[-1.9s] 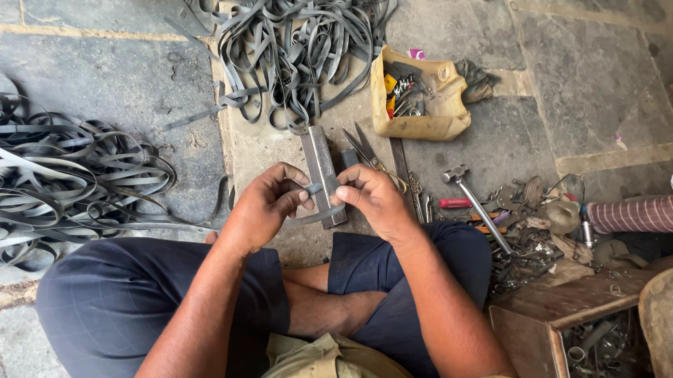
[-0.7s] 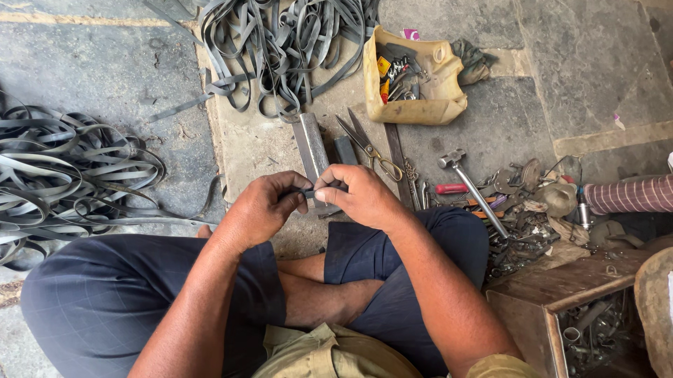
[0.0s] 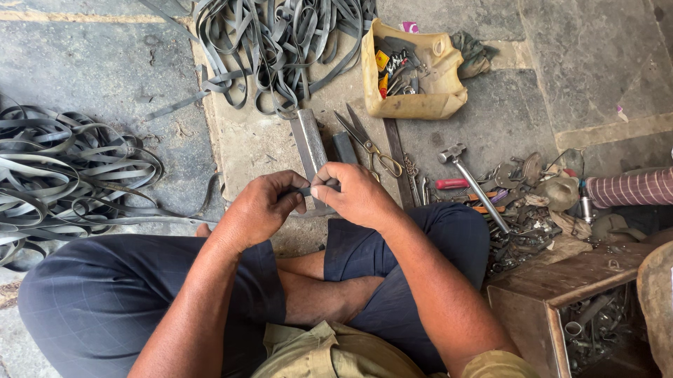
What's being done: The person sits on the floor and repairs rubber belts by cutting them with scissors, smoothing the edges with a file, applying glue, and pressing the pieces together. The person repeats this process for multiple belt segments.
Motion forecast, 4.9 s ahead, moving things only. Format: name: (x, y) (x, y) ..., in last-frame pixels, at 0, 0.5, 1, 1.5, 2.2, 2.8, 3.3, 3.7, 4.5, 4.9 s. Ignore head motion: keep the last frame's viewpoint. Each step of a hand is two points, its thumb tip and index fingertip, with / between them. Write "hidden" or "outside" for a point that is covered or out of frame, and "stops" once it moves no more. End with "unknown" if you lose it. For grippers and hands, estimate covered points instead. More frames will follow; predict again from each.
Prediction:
grey rubber strip: (306, 191) (310, 194) (358, 191) (385, 210) (372, 214) (339, 221) (339, 221) (335, 221) stops
steel hammer: (472, 184) (472, 184) (472, 184) (472, 184) (419, 141) (371, 168) stops
left hand: (299, 199)/(307, 190) (307, 199)/(307, 200) (324, 191)/(324, 192) (317, 173)/(314, 170) (307, 171)/(304, 169) (308, 171)/(304, 166) (309, 177)/(306, 168) stops
right hand: (315, 191)/(317, 185) (313, 196)/(326, 185) (393, 191)/(397, 183) (442, 153)/(448, 149) (410, 146)/(423, 141) (339, 171)/(350, 162) stops

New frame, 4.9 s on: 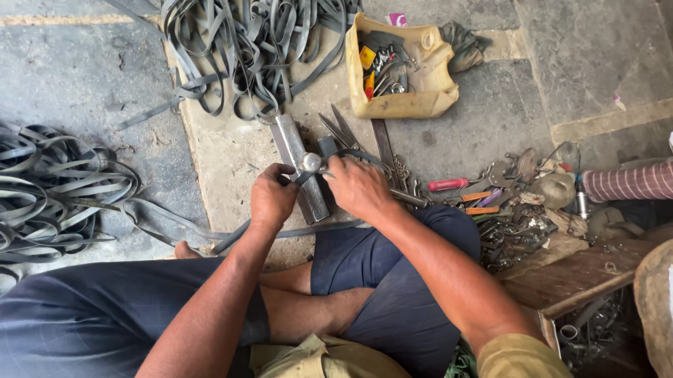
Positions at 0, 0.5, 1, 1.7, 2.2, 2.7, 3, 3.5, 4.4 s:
grey rubber strip: (321, 228) (323, 228) (322, 228) (344, 224) (254, 228) (213, 213) hidden hidden hidden
steel hammer: (357, 181) (358, 183) (359, 179) (458, 180) (445, 165) (445, 165) (448, 172) stops
grey rubber strip: (147, 114) (147, 114) (147, 114) (147, 114) (147, 114) (147, 114) (147, 114) (147, 114) (199, 106)
left hand: (294, 185)/(291, 173) (294, 185)/(291, 172) (295, 186)/(292, 173) (300, 227)/(301, 226) (308, 236)/(303, 227) (144, 237)/(138, 222) (56, 208)/(54, 196) (153, 129)/(156, 118) (208, 119)/(202, 119)
right hand: (329, 179)/(335, 166) (331, 180)/(337, 167) (333, 174)/(339, 165) (426, 169)/(431, 163) (423, 155)/(432, 152) (421, 148)/(431, 147) (421, 148)/(430, 146) (419, 150)/(430, 149) (419, 132)/(432, 133)

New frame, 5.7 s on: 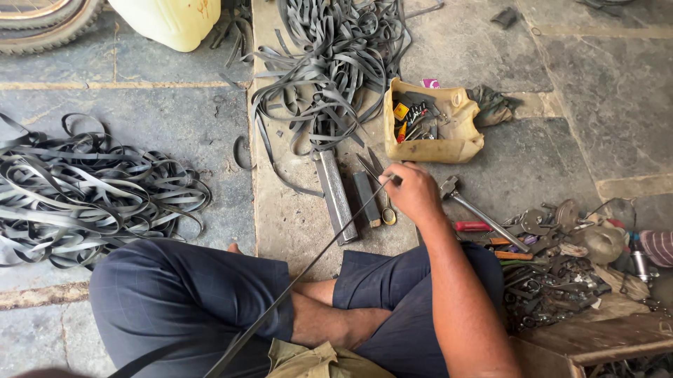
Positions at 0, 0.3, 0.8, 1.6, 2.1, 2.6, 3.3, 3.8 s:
grey rubber strip: (334, 239) (305, 220) (285, 267) (350, 247) (283, 229) (295, 227) (318, 233) (322, 231)
left hand: outside (146, 322)/(157, 308) (78, 263)/(79, 257) (223, 207)/(220, 203) (260, 230)/(265, 233) (257, 233)/(258, 234) (294, 258)/(305, 238) (315, 240)/(312, 238)
right hand: (379, 182)/(384, 178) (349, 182)/(352, 181) (348, 222)/(352, 219) (547, 179)/(565, 161) (296, 242)/(294, 212) (334, 236)/(335, 215) (336, 230)/(339, 223) (322, 247)/(325, 240)

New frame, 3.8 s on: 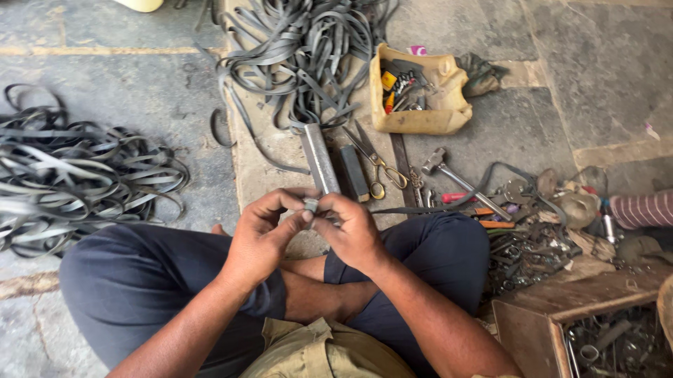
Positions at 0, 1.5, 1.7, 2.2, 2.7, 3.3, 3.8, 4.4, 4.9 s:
grey rubber strip: (312, 206) (306, 223) (307, 225) (310, 227) (314, 223) (319, 221) (298, 205) (273, 181) (294, 202)
brass-handled scissors: (375, 161) (334, 206) (330, 209) (336, 208) (374, 164) (380, 153) stops
left hand: (304, 215)/(302, 213) (290, 198)/(294, 189) (288, 200)/(293, 191) (292, 204)/(296, 196) (294, 203)/(295, 185) (296, 210)/(295, 169) (294, 217)/(297, 176) (148, 195)/(139, 201) (226, 199)/(227, 192)
right hand: (312, 222)/(315, 215) (337, 240)/(347, 206) (338, 239)/(344, 208) (347, 231)/(352, 209) (364, 192)/(386, 181) (351, 173)/(354, 159) (305, 203)/(306, 198) (387, 171)/(387, 173) (351, 194)/(353, 194)

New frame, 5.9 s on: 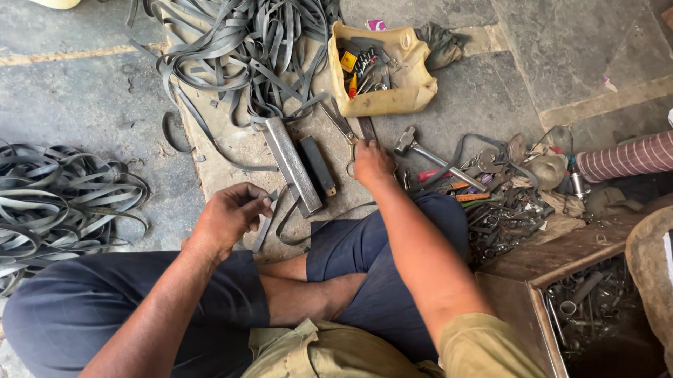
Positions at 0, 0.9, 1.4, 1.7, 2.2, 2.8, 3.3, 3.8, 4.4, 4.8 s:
grey rubber strip: (284, 215) (264, 224) (262, 230) (263, 230) (270, 216) (228, 204) (228, 210) (199, 229) (179, 217) (260, 229)
brass-handled scissors: (351, 139) (295, 218) (282, 223) (283, 224) (357, 153) (347, 147) stops
left hand: (267, 202)/(267, 205) (252, 189)/(255, 192) (256, 193)/(257, 195) (254, 192)/(254, 193) (247, 186)/(250, 186) (188, 190)/(196, 187) (118, 206)/(129, 201) (30, 223)/(35, 230) outside (231, 234)/(239, 232)
right hand: (361, 157)/(361, 143) (298, 249)/(301, 237) (285, 258)/(294, 243) (286, 256)/(296, 246) (350, 171)/(369, 154) (240, 205)/(225, 211) (258, 205)/(252, 195) (275, 221)/(282, 226) (361, 190)/(365, 195) (278, 229)/(284, 225)

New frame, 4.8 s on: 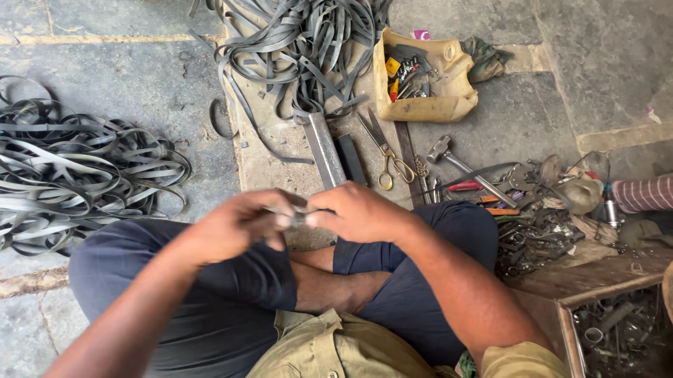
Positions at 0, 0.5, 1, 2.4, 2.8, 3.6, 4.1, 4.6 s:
grey rubber strip: (299, 216) (277, 191) (298, 204) (321, 185) (344, 175) (341, 173) (340, 172) (333, 175)
left hand: (272, 217)/(279, 217) (157, 191)/(163, 187) (259, 210)/(264, 210) (262, 182)/(266, 180) (334, 181)/(333, 179) (322, 180)/(331, 170) (326, 175)/(325, 169) (322, 173)/(321, 174)
right hand: (315, 218)/(321, 215) (382, 196)/(384, 196) (328, 207)/(333, 207) (364, 167)/(363, 160) (358, 164)/(348, 165) (351, 183)/(350, 167) (353, 181)/(359, 176) (362, 182)/(358, 169)

